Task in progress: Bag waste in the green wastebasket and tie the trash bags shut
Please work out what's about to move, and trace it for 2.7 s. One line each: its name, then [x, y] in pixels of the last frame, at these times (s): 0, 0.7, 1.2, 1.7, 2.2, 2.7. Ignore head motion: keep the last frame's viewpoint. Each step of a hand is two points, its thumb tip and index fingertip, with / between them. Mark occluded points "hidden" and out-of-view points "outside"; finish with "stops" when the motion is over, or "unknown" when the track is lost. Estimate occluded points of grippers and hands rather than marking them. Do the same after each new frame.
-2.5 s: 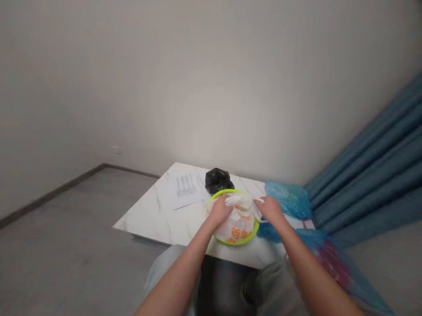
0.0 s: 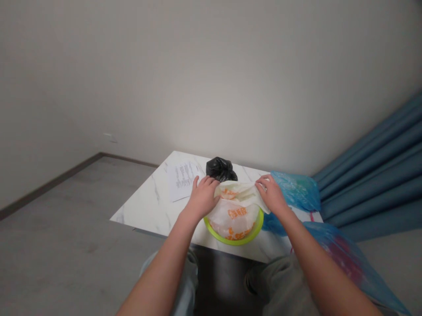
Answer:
left hand: [215, 192]/[219, 184] [219, 180]/[215, 188] [213, 188]/[211, 190] [213, 220]/[215, 198] [213, 229]/[216, 210] [207, 220]/[208, 218]
right hand: [257, 184]/[254, 185] [248, 183]/[251, 184] [254, 190]/[254, 190] [258, 217]/[256, 206] [264, 228]/[263, 218] [265, 229]/[266, 230]

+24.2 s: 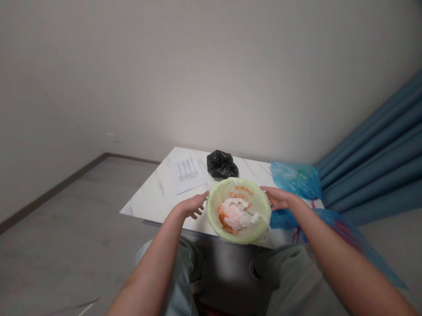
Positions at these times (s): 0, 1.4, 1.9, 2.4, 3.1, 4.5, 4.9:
white liner bag with orange print: [239, 202] [239, 210] [238, 211] [237, 211] [234, 211] [235, 212] [238, 212]
left hand: [211, 193]/[208, 202] [215, 184]/[215, 181] [209, 205]/[211, 208] [208, 203]/[205, 208] [212, 187]/[217, 180] [217, 189]/[216, 187] [213, 203]/[204, 211]
right hand: [259, 189]/[255, 199] [254, 201]/[254, 206] [249, 183]/[247, 188] [249, 179]/[250, 178] [250, 180]/[250, 187] [247, 174]/[249, 182] [254, 176]/[254, 180]

